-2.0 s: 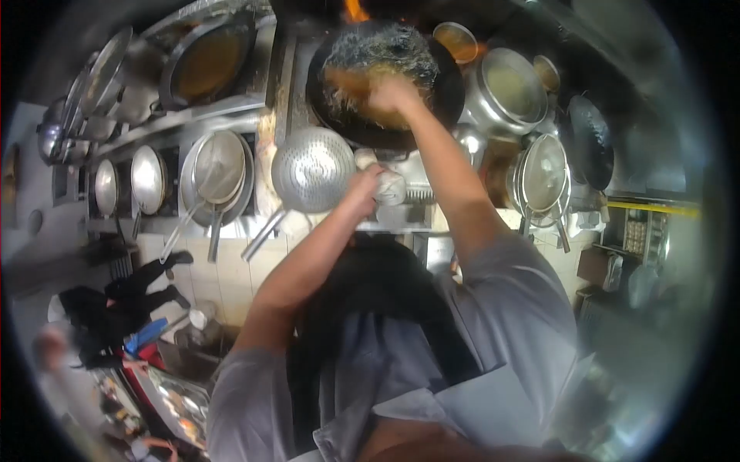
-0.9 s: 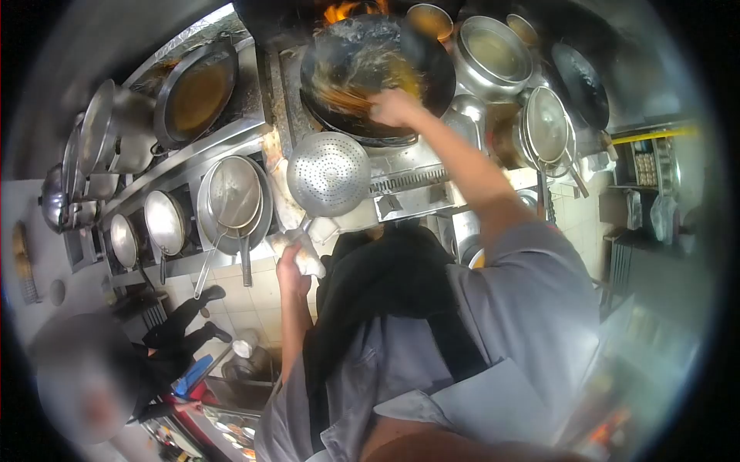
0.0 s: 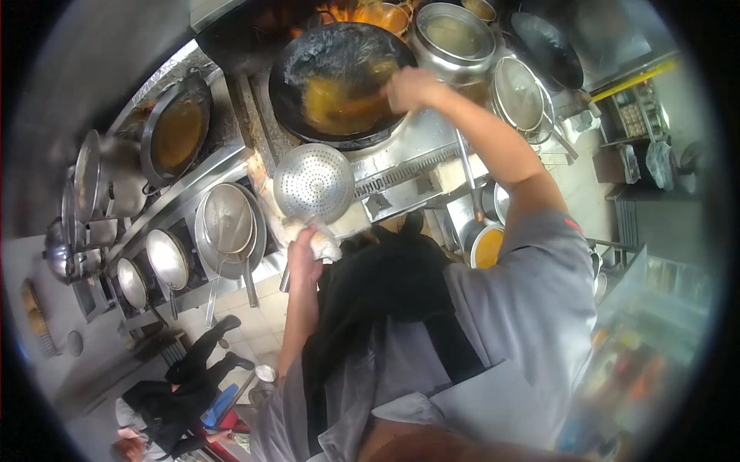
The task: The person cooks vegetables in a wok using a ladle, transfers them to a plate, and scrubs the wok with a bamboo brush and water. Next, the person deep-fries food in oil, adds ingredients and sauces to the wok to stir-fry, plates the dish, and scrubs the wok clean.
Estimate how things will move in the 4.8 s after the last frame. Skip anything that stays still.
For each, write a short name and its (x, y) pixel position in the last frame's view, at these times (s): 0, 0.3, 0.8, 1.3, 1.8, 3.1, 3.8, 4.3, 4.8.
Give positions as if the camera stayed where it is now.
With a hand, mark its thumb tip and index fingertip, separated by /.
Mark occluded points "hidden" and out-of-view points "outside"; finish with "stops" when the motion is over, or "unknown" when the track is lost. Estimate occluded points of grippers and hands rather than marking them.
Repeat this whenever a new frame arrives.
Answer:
bamboo wok brush: (372, 102) (386, 49) (368, 117) (356, 86) (386, 116) (400, 9) (353, 29) (378, 1) (380, 0)
white cloth: (321, 243) (359, 212) (378, 149) (375, 148) (351, 165) (366, 151) (370, 147) (377, 147) (379, 147)
left hand: (311, 228)/(314, 222) (348, 198)/(352, 194) (362, 137)/(371, 137) (361, 133)/(367, 135) (342, 150)/(343, 155) (352, 141)/(356, 149) (355, 137)/(353, 149) (361, 137)/(362, 148) (366, 130)/(371, 141)
right hand: (401, 90)/(393, 86) (416, 59)/(414, 54) (388, 102)/(380, 97) (370, 85)/(367, 79) (412, 116)/(398, 102) (406, 2)/outside (364, 46)/(368, 47) (377, 25)/(380, 22) (380, 19)/(383, 22)

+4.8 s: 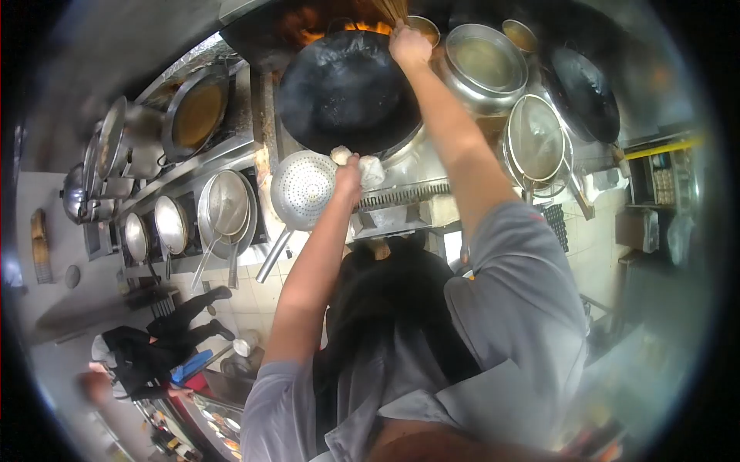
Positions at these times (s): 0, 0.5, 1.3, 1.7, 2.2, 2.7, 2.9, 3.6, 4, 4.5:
bamboo wok brush: (398, 16) (420, 20) (455, 24) (440, 179) hidden hidden hidden hidden hidden (444, 174)
white cloth: (368, 170) (359, 193) (333, 266) (415, 243) (521, 230) (533, 202) (535, 207) (529, 206) (517, 180) (478, 181)
stacked mesh strainer and skimmer: (536, 137) (536, 137) (536, 137) (536, 137) (536, 137) (532, 141) (533, 142) (532, 143) (530, 130) (517, 91)
small plate of pink meat: hidden hidden hidden hidden outside outside outside (392, 458) outside hidden
left hand: (356, 152)/(362, 162) (351, 176)/(357, 179) (330, 256)/(332, 248) (425, 229)/(441, 231) (526, 217)/(542, 224) (542, 200)/(548, 202) (541, 211)/(547, 207) (536, 205)/(542, 201) (531, 180)/(537, 179) (495, 174)/(499, 178)
right hand: (394, 37)/(399, 39) (428, 50)/(428, 49) (459, 70)/(473, 55) (437, 211)/(441, 209) (426, 356)/(428, 348) (343, 448)/(335, 448) (362, 447)/(360, 450) (377, 437)/(378, 435) (318, 455)/(318, 455) (434, 433)/(437, 427)

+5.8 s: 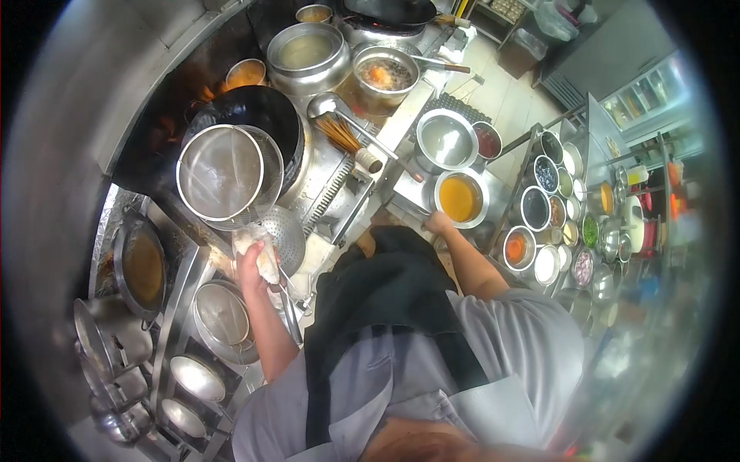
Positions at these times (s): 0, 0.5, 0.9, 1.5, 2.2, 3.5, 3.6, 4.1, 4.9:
white cloth: (262, 254) (373, 126) (389, 115) (369, 276) (327, 306) (324, 269) (326, 269) (325, 261) (488, 284)
stacked mesh strainer and skimmer: (222, 172) (356, 66) (379, 54) stops
long steel ladle: (356, 127) (356, 127) (356, 127) (353, 127) (309, 60) (347, 98) (352, 103) (357, 125) (358, 121)
left hand: (259, 241)/(265, 234) (374, 113)/(379, 115) (387, 103)/(393, 105) (360, 264)/(358, 261) (318, 301)/(313, 294) (315, 261)/(318, 257) (315, 259)/(319, 255) (320, 255)/(323, 250) (499, 282)/(499, 272)
right hand: (423, 222)/(431, 220) (423, 248)/(429, 250) (446, 270)/(449, 274) (402, 169)/(407, 156) (313, 75)/(314, 83) (383, 162)/(394, 168) (388, 167)/(398, 171) (396, 169)/(407, 154) (484, 304)/(478, 305)

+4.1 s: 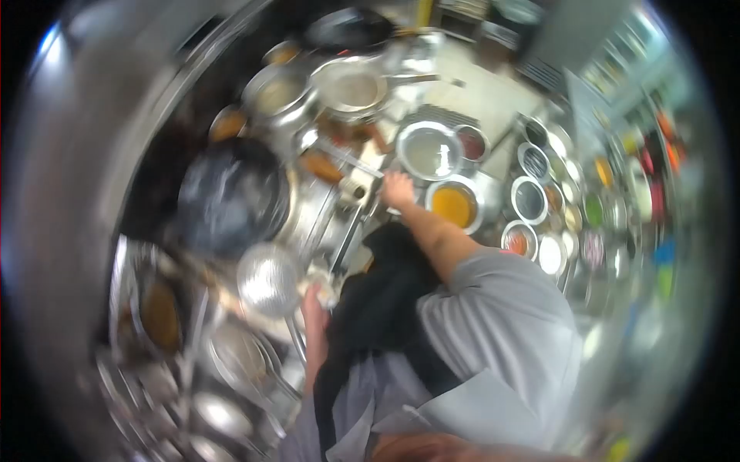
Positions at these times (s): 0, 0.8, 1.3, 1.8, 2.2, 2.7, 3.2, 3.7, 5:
white cloth: (323, 290) (489, 288) (545, 365) (549, 386) (555, 385) hidden hidden hidden hidden
stacked mesh strainer and skimmer: (349, 87) (349, 87) (349, 87) (349, 87) (349, 87) (349, 87) (358, 89) (351, 74) (232, 165)
long steel ladle: (338, 155) (338, 151) (338, 151) (338, 151) (338, 151) (338, 151) (338, 151) (338, 151) (327, 133)
left hand: (316, 285)/(320, 280) (500, 283)/(499, 273) (522, 322)/(515, 314) (436, 285)/(425, 286) (451, 294)/(444, 286) (382, 193)/(390, 196) (383, 120)/(404, 123) (372, 117)/(371, 119) (286, 222)/(285, 218)
right hand: (380, 191)/(388, 174) (492, 308)/(487, 310) (553, 364)/(550, 359) (550, 376)/(561, 380) (561, 359)/(574, 366) (554, 334)/(566, 343) (525, 325)/(541, 328) (461, 255)/(464, 247) (369, 157)/(383, 168)

